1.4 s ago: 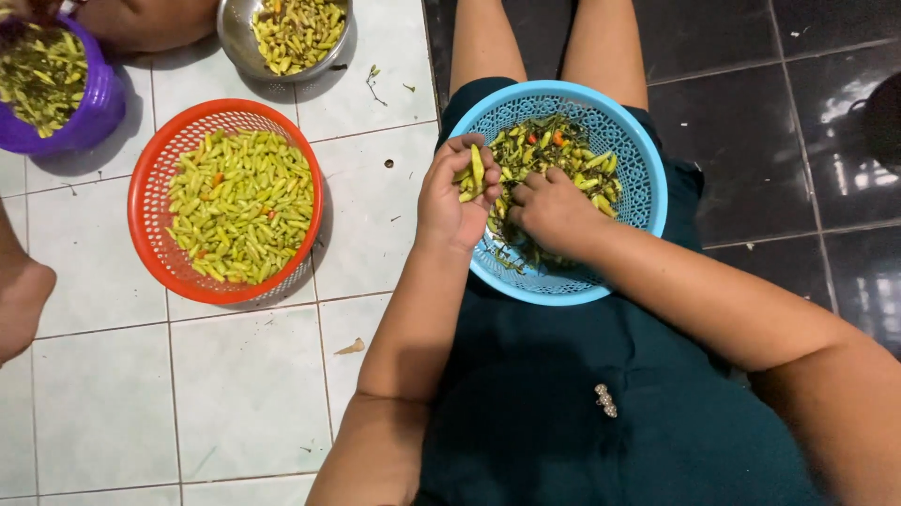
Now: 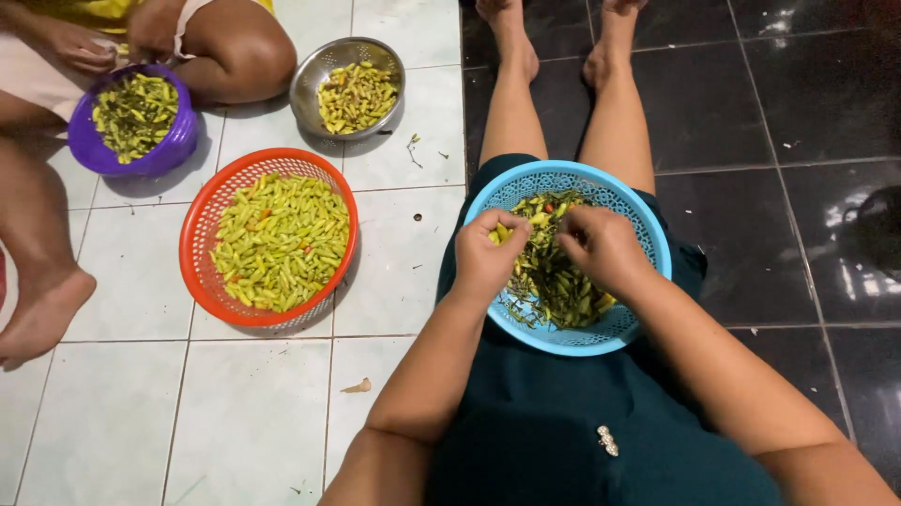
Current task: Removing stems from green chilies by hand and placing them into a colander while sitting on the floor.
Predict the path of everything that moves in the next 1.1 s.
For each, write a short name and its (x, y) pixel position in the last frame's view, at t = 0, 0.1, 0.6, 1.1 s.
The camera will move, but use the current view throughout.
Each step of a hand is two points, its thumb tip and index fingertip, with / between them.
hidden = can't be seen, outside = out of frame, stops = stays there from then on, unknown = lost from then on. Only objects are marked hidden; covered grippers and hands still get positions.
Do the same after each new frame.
handful of green chilies: (500, 233) (450, 191) (492, 156) (539, 223)
left hand: (519, 221)/(520, 219) (469, 172)/(468, 175) (497, 115)/(501, 100) (554, 189)/(563, 181)
right hand: (560, 235)/(570, 239) (552, 260)/(560, 261) (610, 245)/(612, 235) (629, 225)/(625, 220)

